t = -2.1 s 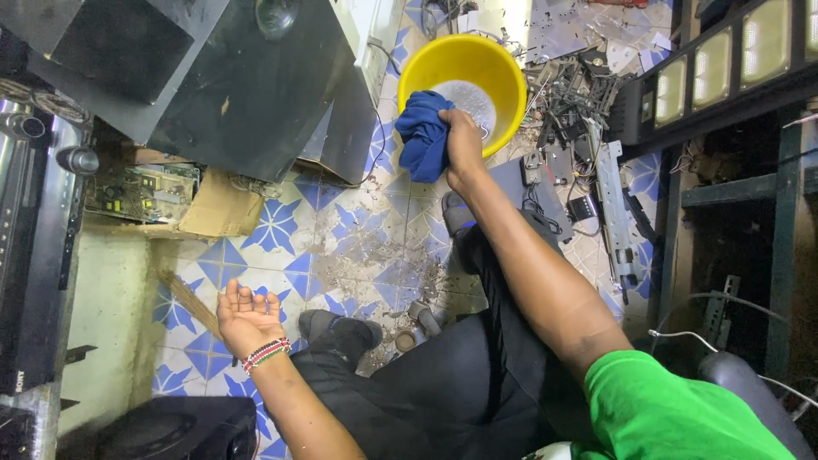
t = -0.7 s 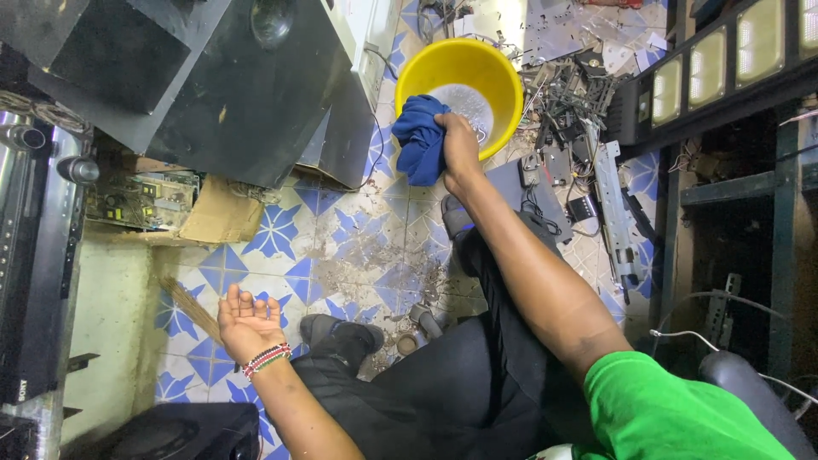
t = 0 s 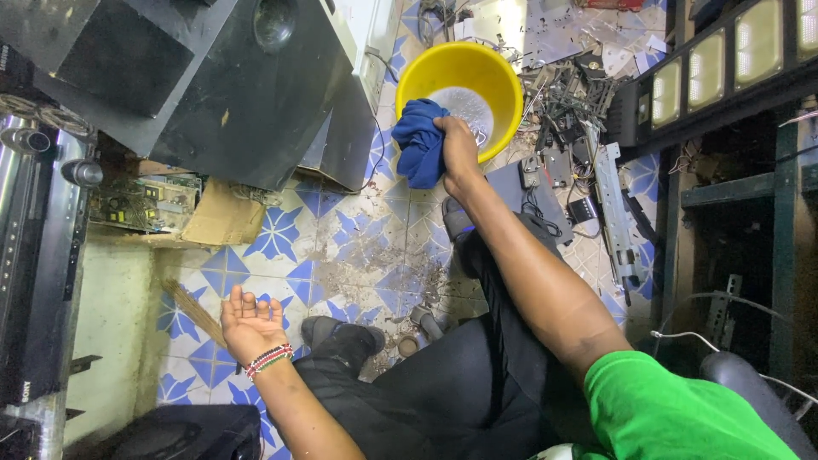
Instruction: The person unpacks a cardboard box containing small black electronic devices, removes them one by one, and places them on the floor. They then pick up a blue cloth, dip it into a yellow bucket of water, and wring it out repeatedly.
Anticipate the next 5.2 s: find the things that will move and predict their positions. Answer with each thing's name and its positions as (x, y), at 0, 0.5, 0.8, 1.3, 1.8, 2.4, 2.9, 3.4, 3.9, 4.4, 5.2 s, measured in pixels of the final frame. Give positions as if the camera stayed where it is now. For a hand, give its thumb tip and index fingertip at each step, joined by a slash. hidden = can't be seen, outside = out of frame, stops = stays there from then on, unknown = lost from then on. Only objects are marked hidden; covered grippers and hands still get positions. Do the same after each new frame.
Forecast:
left hand: (221, 301)/(233, 289) (220, 300)/(232, 288) (219, 303)/(232, 289) (218, 302)/(230, 289) (218, 303)/(231, 290) (218, 303)/(231, 290) (219, 300)/(233, 288) (224, 302)/(235, 286) (224, 300)/(235, 286) (225, 301)/(236, 285) (278, 297)/(277, 282)

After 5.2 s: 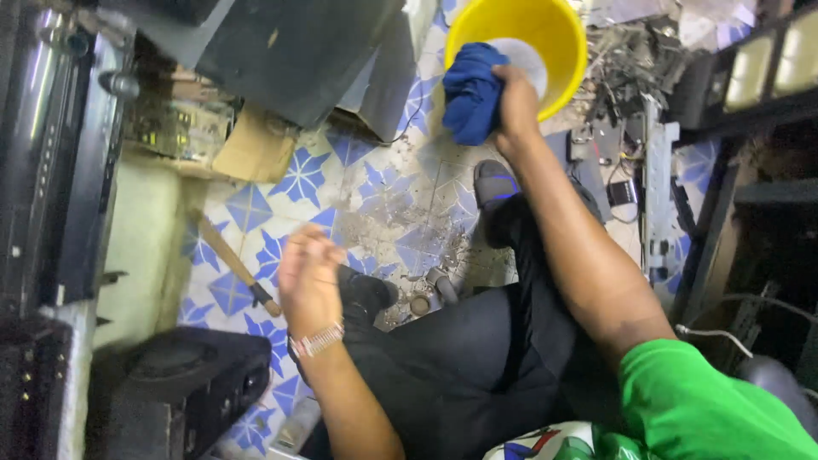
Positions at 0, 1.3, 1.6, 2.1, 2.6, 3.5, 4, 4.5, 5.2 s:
blue cloth: (474, 92) (478, 111) (465, 106) (472, 108) (463, 112) stops
left hand: (315, 244)/(316, 229) (441, 279)/(437, 278) (377, 217)/(375, 207) (416, 226)/(421, 217) (426, 238)/(426, 228) stops
right hand: (504, 71)/(491, 66) (497, 74)/(501, 82) (489, 72)/(483, 74) (492, 74)/(500, 83) (479, 87)/(480, 86) stops

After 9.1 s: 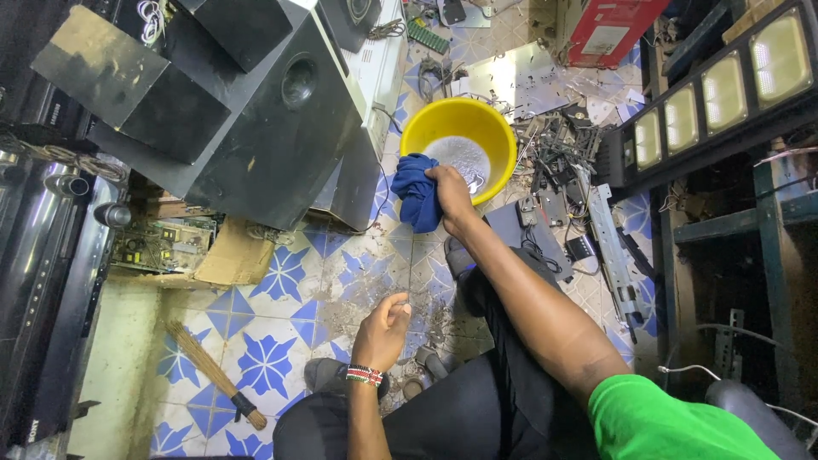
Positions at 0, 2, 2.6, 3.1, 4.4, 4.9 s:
blue cloth: (417, 192) (419, 189) (405, 210) stops
right hand: (425, 170)/(427, 170) (434, 160)/(422, 157) (402, 195)/(405, 185) (403, 198)/(409, 183) stops

